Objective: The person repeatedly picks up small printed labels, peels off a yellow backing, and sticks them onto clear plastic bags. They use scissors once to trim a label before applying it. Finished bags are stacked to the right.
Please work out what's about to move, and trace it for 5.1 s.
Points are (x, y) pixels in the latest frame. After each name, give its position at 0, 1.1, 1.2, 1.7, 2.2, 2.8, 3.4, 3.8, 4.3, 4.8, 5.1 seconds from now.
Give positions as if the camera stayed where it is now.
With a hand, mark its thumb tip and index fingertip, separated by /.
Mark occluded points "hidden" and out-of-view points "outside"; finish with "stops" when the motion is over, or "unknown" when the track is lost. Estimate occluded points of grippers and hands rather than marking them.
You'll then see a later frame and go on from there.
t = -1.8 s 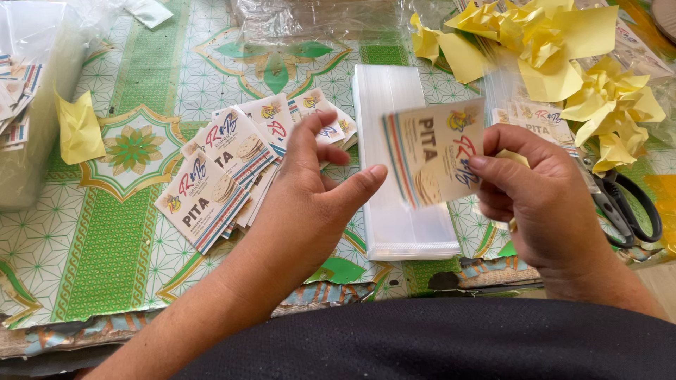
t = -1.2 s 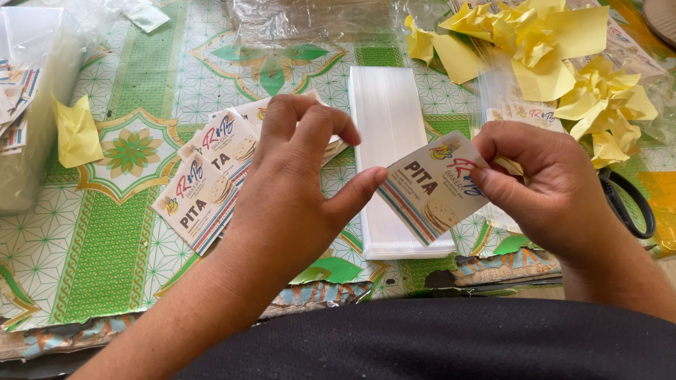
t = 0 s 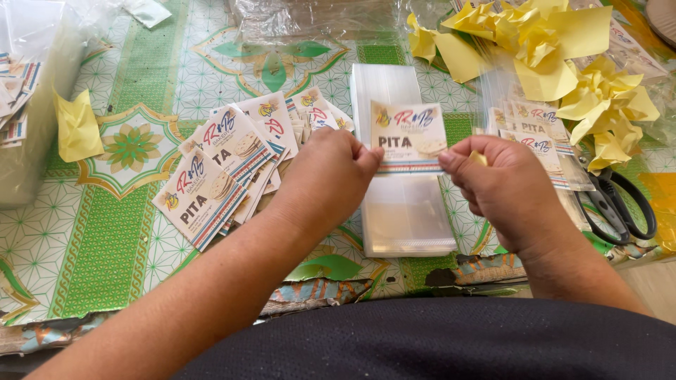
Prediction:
PITA bakery label: (408, 138) (400, 153) (398, 154) (398, 155) (397, 156) (395, 155) (399, 154) (411, 153) (429, 152) (528, 136) (525, 142)
clear plastic bag: (400, 164) (400, 164) (400, 164) (400, 164) (400, 164) (400, 164) (402, 155) (412, 153) (432, 155) (529, 143) (526, 145)
crumpled yellow backing paper: (478, 159) (450, 171) (451, 172) (446, 176) (448, 170) (445, 174) (461, 170) (471, 167) (493, 159) (576, 148) (538, 158)
left hand: (380, 149)/(360, 166) (373, 165)/(345, 158) (372, 165)/(345, 159) (370, 172)/(364, 127) (368, 173)/(361, 124) (370, 170)/(348, 120) (383, 175)/(354, 128) (381, 173)/(354, 129) (376, 173)/(354, 128) (399, 189)/(350, 126) (396, 201)/(348, 131)
right hand: (443, 157)/(443, 166) (426, 171)/(438, 179) (425, 170)/(437, 177) (419, 176)/(439, 183) (410, 172)/(413, 134) (424, 179)/(421, 139) (426, 168)/(437, 175) (444, 164)/(438, 172) (468, 155)/(464, 129) (548, 150)/(550, 145) (578, 116)/(576, 117)

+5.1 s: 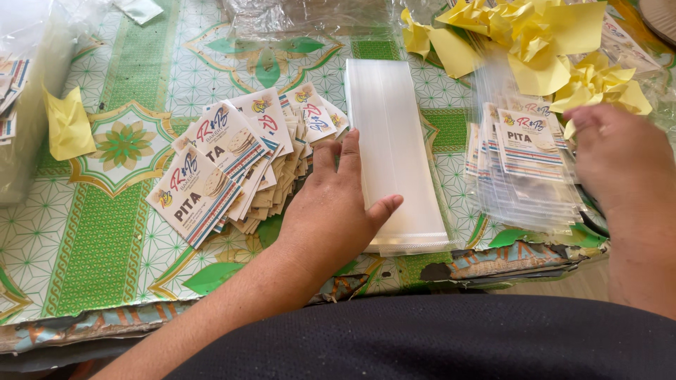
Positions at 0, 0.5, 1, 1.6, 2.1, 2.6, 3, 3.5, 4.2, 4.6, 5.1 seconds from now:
PITA bakery label: (192, 194) (192, 194) (205, 160) (221, 120) (333, 145) (366, 170) (370, 174) (377, 172) (386, 183) (382, 163) (405, 121)
crumpled yellow backing paper: (534, 157) (462, 176) (469, 171) (479, 165) (467, 154) (463, 170) (466, 165) (475, 170) (471, 163) (479, 159) (462, 179)
left hand: (393, 200)/(345, 130) (389, 192)/(349, 131) (237, 133)/(204, 79) (235, 125)/(207, 79) (324, 109)/(308, 103) (363, 155)/(353, 133) (374, 160)/(368, 120) (370, 163)/(387, 149) (383, 172)/(401, 164) (393, 165)/(394, 149) (399, 169)/(384, 163)
right hand: (574, 114)/(572, 115) (429, 171)/(439, 168) (469, 135)/(448, 150) (452, 150)/(439, 156) (435, 140)/(423, 137) (440, 139)/(427, 145) (432, 152)/(428, 151) (439, 161)/(432, 158) (435, 172)/(426, 170) (440, 161)/(437, 158) (416, 170)/(426, 173)

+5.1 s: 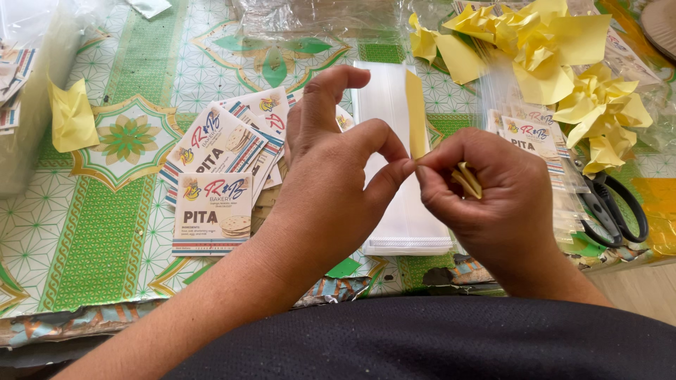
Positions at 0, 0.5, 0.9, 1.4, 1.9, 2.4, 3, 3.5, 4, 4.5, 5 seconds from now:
PITA bakery label: (412, 121) (437, 143) (399, 141) (434, 150) (386, 149) (408, 151) (492, 189) (479, 141) (422, 115) (459, 93) (441, 103)
crumpled yellow backing paper: (467, 180) (529, 131) (458, 172) (514, 174) (487, 163) (494, 176) hidden hidden (485, 137) (487, 163) (479, 165)
yellow backing sheet: (417, 114) (456, 136) (406, 148) (493, 127) (492, 150) hidden hidden hidden hidden hidden hidden
left hand: (405, 169)/(390, 163) (405, 176)/(395, 176) (411, 180)/(390, 187) (402, 190)/(384, 192) (361, 186)/(376, 153) (386, 191)/(384, 174) (438, 213)/(433, 217) (420, 183)/(420, 199) (388, 141)/(357, 146) (404, 157)/(346, 106) (421, 191)/(359, 127)
right hand: (421, 170)/(431, 175) (489, 123)/(495, 122) (424, 171)/(425, 161) (520, 108)/(521, 92) (474, 129)/(464, 150) (493, 126)/(469, 128) (459, 176)/(431, 151) (461, 134)/(443, 148) (454, 132)/(456, 128) (478, 117)/(476, 118) (466, 126)/(464, 124)

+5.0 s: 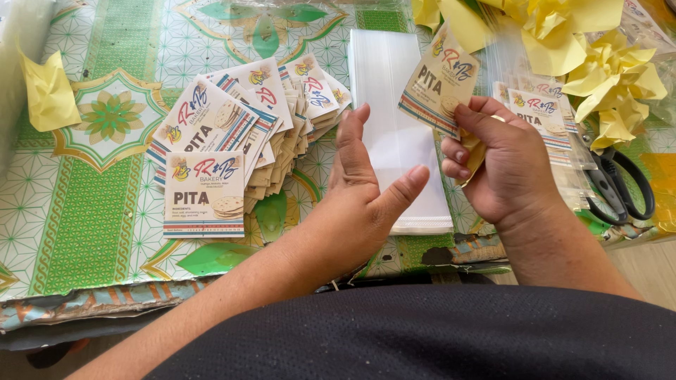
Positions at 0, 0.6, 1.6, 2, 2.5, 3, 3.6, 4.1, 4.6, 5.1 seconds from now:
PITA bakery label: (439, 82) (427, 97) (403, 129) (400, 132) (402, 136) (411, 137) (526, 115) (529, 126) (522, 116) (522, 116)
clear plastic bag: (397, 131) (397, 131) (397, 131) (397, 131) (397, 131) (407, 135) (528, 118) (531, 129) (522, 119) (522, 119)
PITA bakery label: (204, 194) (204, 194) (204, 194) (204, 194) (204, 194) (204, 194) (209, 190) (212, 187) (309, 108) (385, 139)
crumpled yellow backing paper: (477, 148) (486, 130) (453, 135) (448, 144) (454, 148) (467, 144) (593, 115) (578, 131) (546, 138) (490, 150)
left hand: (418, 174)/(354, 109) (384, 133)/(363, 148) (371, 141)/(352, 141) (369, 147)/(347, 140) (370, 151)/(357, 98) (375, 144)/(348, 96) (289, 145)/(231, 80) (274, 180)/(204, 121) (282, 68)/(264, 83) (375, 118)/(351, 132)
right hand: (465, 107)/(463, 105) (454, 122)/(460, 112) (415, 141)/(434, 129) (410, 148)/(443, 125) (423, 159)/(424, 128) (437, 157)/(435, 123) (561, 126)/(556, 101) (558, 149)/(557, 125) (548, 96)/(528, 95) (441, 155)/(442, 159)

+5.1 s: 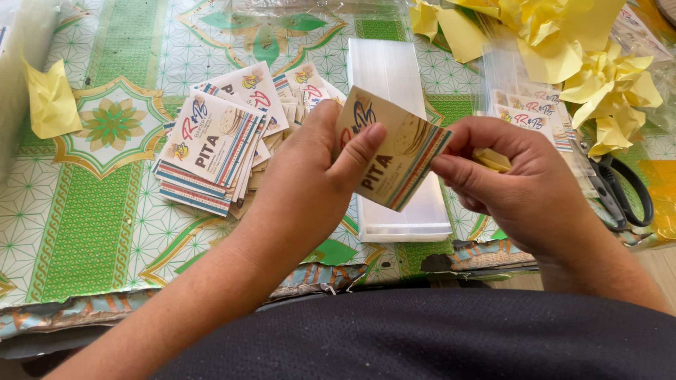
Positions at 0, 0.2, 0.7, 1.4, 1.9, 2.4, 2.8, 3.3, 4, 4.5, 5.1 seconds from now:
PITA bakery label: (389, 149) (388, 161) (396, 186) (397, 192) (399, 202) (401, 195) (407, 141) (425, 121) (422, 161) (411, 173) (419, 159)
crumpled yellow backing paper: (491, 159) (493, 161) (490, 180) (500, 173) (494, 180) (496, 173) (515, 171) (487, 186) (508, 164) (470, 189) (488, 183)
yellow backing sheet: hidden hidden hidden hidden hidden hidden hidden (432, 113) (444, 167) (420, 167) (451, 165)
left hand: (378, 128)/(354, 141) (386, 152)/(376, 133) (396, 173)/(400, 146) (395, 183)/(412, 173) (397, 192)/(415, 181) (401, 181)/(417, 170) (413, 176)/(410, 159) (422, 193)/(406, 175) (416, 200)/(410, 193) (412, 185)/(402, 192) (404, 190)/(392, 195)
right hand: (443, 164)/(444, 168) (447, 159)/(447, 165) (457, 154)/(448, 159) (454, 180)/(446, 176) (450, 190)/(442, 185) (456, 177)/(443, 170) (468, 168)/(462, 164) (435, 181)/(443, 179) (468, 156)/(488, 141) (417, 197)/(426, 182) (459, 176)/(452, 170)

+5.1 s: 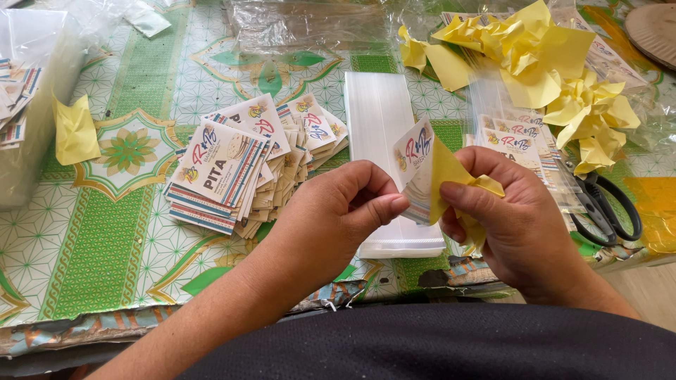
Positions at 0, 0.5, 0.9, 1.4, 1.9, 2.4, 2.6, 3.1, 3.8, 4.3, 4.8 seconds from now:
PITA bakery label: (417, 172) (407, 178) (417, 190) (392, 166) (388, 167) (383, 159) (381, 158) (384, 155) (409, 153) (465, 101) (439, 127)
crumpled yellow backing paper: (484, 194) (500, 186) (495, 194) (499, 184) (512, 198) (504, 175) (496, 175) (481, 183) (459, 194) (529, 153) (498, 173)
yellow backing sheet: (448, 177) (455, 160) (457, 164) (497, 176) hidden hidden hidden hidden hidden hidden hidden
left hand: (403, 202)/(392, 207) (386, 207)/(391, 152) (384, 215)/(415, 181) (361, 176)/(384, 153) (352, 168)/(376, 159) (356, 175)/(372, 152) (351, 184)/(370, 150) (333, 209)/(378, 146) (416, 191)/(420, 137) (392, 184)/(363, 139) (405, 196)/(401, 192)
right hand: (456, 188)/(449, 182) (464, 165)/(479, 166) (475, 152)/(465, 131) (515, 136)/(502, 151) (525, 134)/(503, 165) (489, 177)/(507, 151) (482, 174)/(482, 140) (563, 126)/(538, 197) (404, 212)/(429, 172) (496, 140)/(499, 131) (455, 170)/(459, 149)

